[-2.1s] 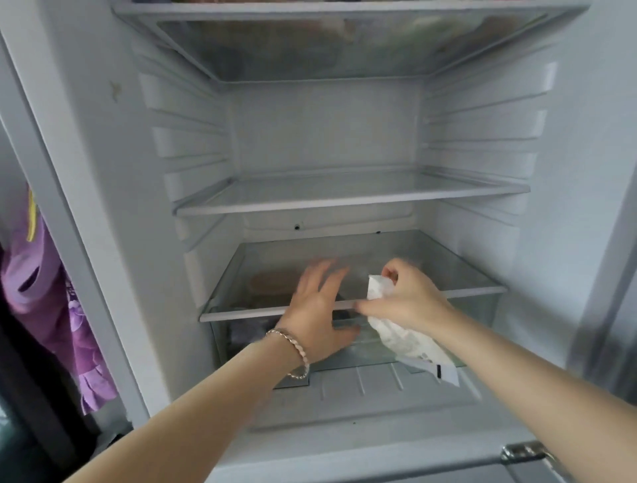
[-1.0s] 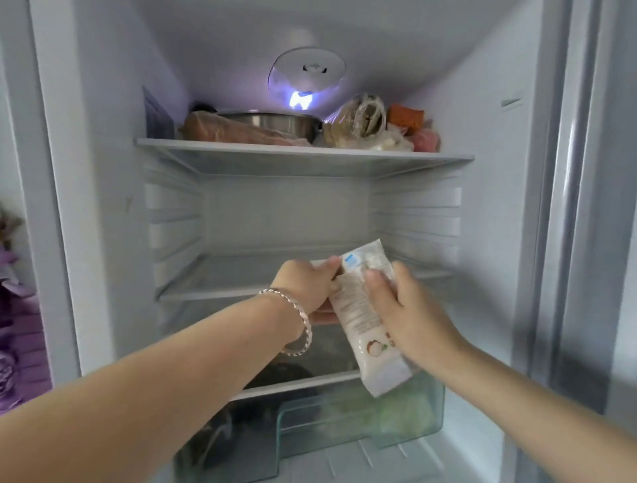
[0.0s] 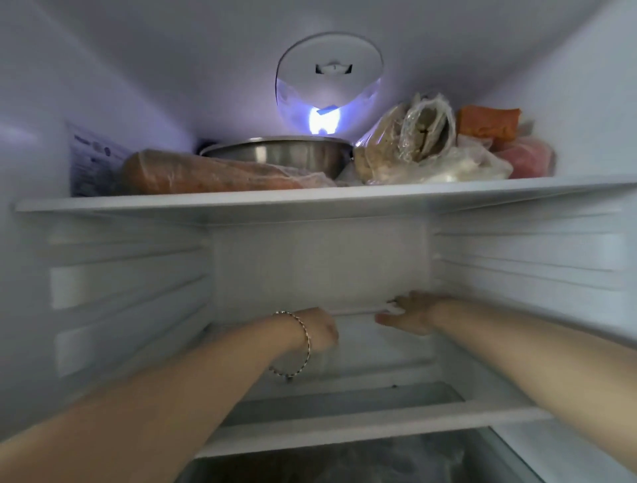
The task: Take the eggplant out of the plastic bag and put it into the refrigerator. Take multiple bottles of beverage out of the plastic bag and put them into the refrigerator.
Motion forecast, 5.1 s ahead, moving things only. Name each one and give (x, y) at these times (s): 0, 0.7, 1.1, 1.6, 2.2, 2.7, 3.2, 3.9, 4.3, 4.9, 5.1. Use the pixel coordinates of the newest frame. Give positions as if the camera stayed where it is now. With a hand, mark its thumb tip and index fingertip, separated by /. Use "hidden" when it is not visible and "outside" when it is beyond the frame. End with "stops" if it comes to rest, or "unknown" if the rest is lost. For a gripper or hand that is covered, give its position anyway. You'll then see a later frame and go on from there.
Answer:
left hand: (329, 321)/(328, 328) (318, 330)/(312, 347) (245, 398)/(230, 400) unknown
right hand: (376, 314)/(396, 293) (384, 312)/(396, 319) (271, 434)/(295, 453) unknown

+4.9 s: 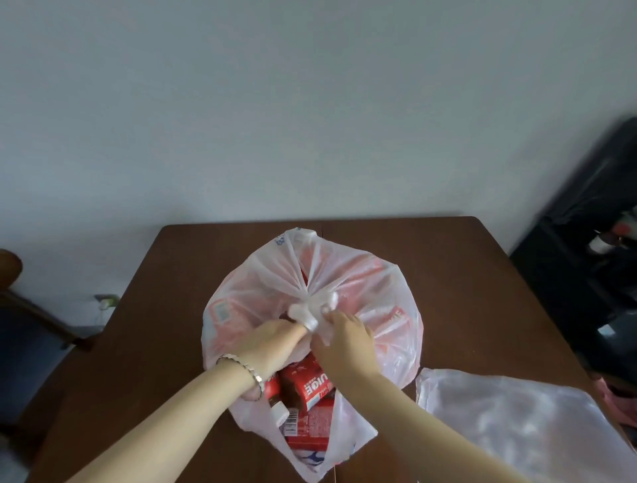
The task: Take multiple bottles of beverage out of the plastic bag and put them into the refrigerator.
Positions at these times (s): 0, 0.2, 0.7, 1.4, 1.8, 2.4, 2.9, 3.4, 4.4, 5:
white plastic shopping bag: (313, 344) (310, 352) (313, 358) (304, 353) (304, 353) (304, 353) (304, 353) (304, 353) (304, 353) hidden
red drink can: hidden hidden (243, 353) (243, 353) (235, 330) (255, 351) (238, 341) (238, 335) outside hidden
red juice bottle with white cap: hidden hidden (340, 303) (340, 303) (340, 303) (336, 293) (338, 289) (335, 286) outside hidden
red juice bottle with white cap: hidden hidden (383, 351) (383, 351) (383, 351) (381, 333) (355, 329) (364, 351) hidden hidden
left hand: (314, 316)/(311, 339) (319, 344)/(295, 366) (198, 343)/(209, 285) (248, 403)/(264, 369) (233, 370)/(271, 329) (278, 350)/(274, 278) (273, 343)/(250, 277) (268, 335)/(240, 291) outside/(569, 428) unknown
right hand: (314, 331)/(316, 317) (370, 311)/(371, 332) (437, 317)/(418, 278) (420, 309)/(433, 264) (350, 367)/(329, 347) (327, 331)/(309, 306) (324, 321)/(314, 305) (338, 289)/(342, 276) outside unknown

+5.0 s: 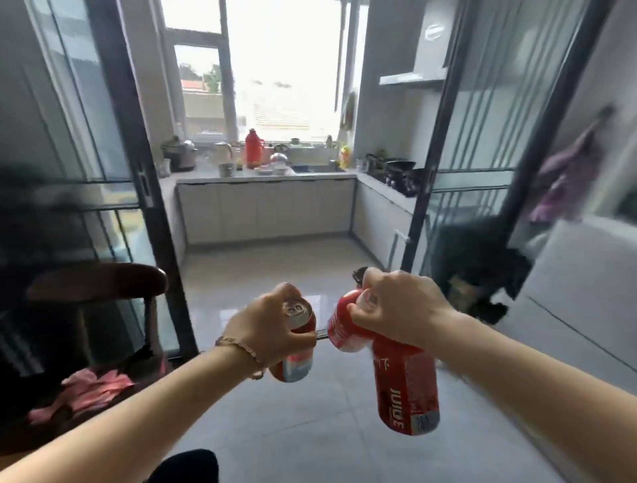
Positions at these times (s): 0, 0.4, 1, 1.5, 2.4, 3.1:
red drink can: (294, 341) (485, 271) (585, 199) outside outside outside
red juice bottle with white cap: (350, 321) (531, 276) (619, 209) outside outside outside
red juice bottle with white cap: (406, 380) (573, 326) (634, 245) outside outside outside
left hand: (318, 335)/(304, 301) (498, 279)/(486, 252) (600, 207)/(594, 190) outside outside outside
right hand: (346, 297)/(365, 284) (531, 258)/(544, 256) (628, 198)/outside outside outside outside

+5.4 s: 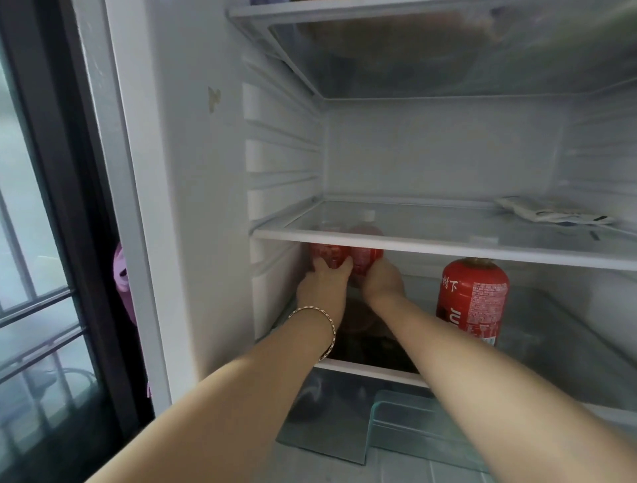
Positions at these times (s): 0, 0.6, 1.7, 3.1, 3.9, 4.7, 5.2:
red drink can: (329, 254) (328, 253) (338, 237) (416, 408) hidden hidden hidden
red juice bottle with white cap: (472, 299) (472, 299) (404, 248) hidden hidden hidden hidden
left hand: (346, 273)/(338, 252) (348, 282)/(350, 263) (350, 288)/(346, 241) unknown
right hand: (357, 271)/(364, 270) (391, 308)/(389, 314) (373, 269)/(387, 256) unknown

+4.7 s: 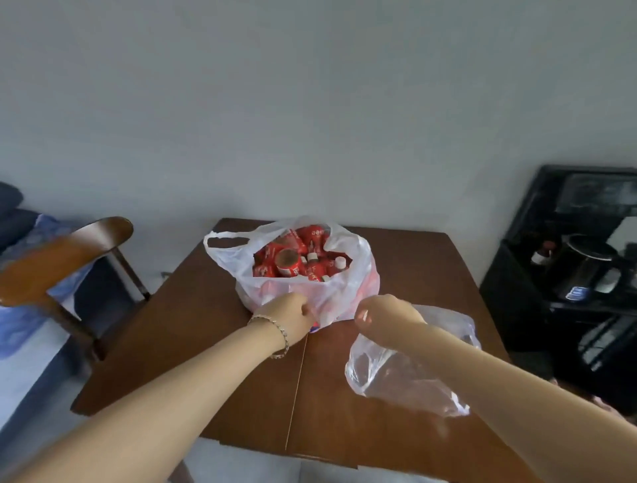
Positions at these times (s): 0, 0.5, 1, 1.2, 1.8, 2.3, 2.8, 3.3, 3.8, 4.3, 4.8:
red juice bottle with white cap: (289, 263) (286, 249) (279, 243) (266, 236) (272, 234) (284, 244) (318, 236) (345, 250) (339, 242) (372, 238) hidden
red juice bottle with white cap: (333, 269) (333, 269) (340, 270) (334, 264) (312, 265) (315, 262) (342, 275) (363, 291) (357, 285) (375, 306) hidden
red juice bottle with white cap: hidden hidden hidden hidden hidden (278, 261) (278, 261) (285, 278) (287, 258) (340, 230) outside
left hand: (307, 306)/(307, 319) (292, 264)/(299, 243) (289, 264)/(285, 243) (282, 251)/(267, 245) (264, 239)/(273, 245) (286, 252)/(300, 272) (290, 285)/(302, 286) (287, 309)/(294, 310) (289, 252)/(284, 249) (371, 231)/(366, 225) unknown
right hand: (364, 316)/(357, 321) (312, 269)/(312, 271) (309, 270)/(310, 279) (306, 263)/(307, 266) (294, 257)/(309, 235) (298, 256)/(303, 250) (326, 247)/(340, 247) (350, 255)/(363, 256) (342, 250)/(354, 251) (384, 249)/(405, 261) unknown

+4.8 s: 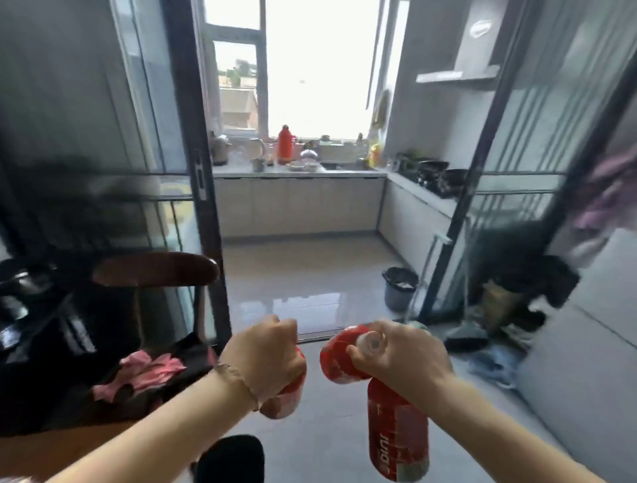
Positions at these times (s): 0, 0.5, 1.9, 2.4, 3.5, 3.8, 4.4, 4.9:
red juice bottle with white cap: (348, 355) outside outside outside outside outside outside outside
red juice bottle with white cap: (398, 426) outside outside outside outside outside outside outside
red juice bottle with white cap: (285, 388) (581, 286) outside outside outside stops
left hand: (300, 337)/(294, 329) (585, 273)/(576, 270) outside outside outside outside outside outside
right hand: (345, 342)/(366, 334) outside outside outside outside outside outside outside

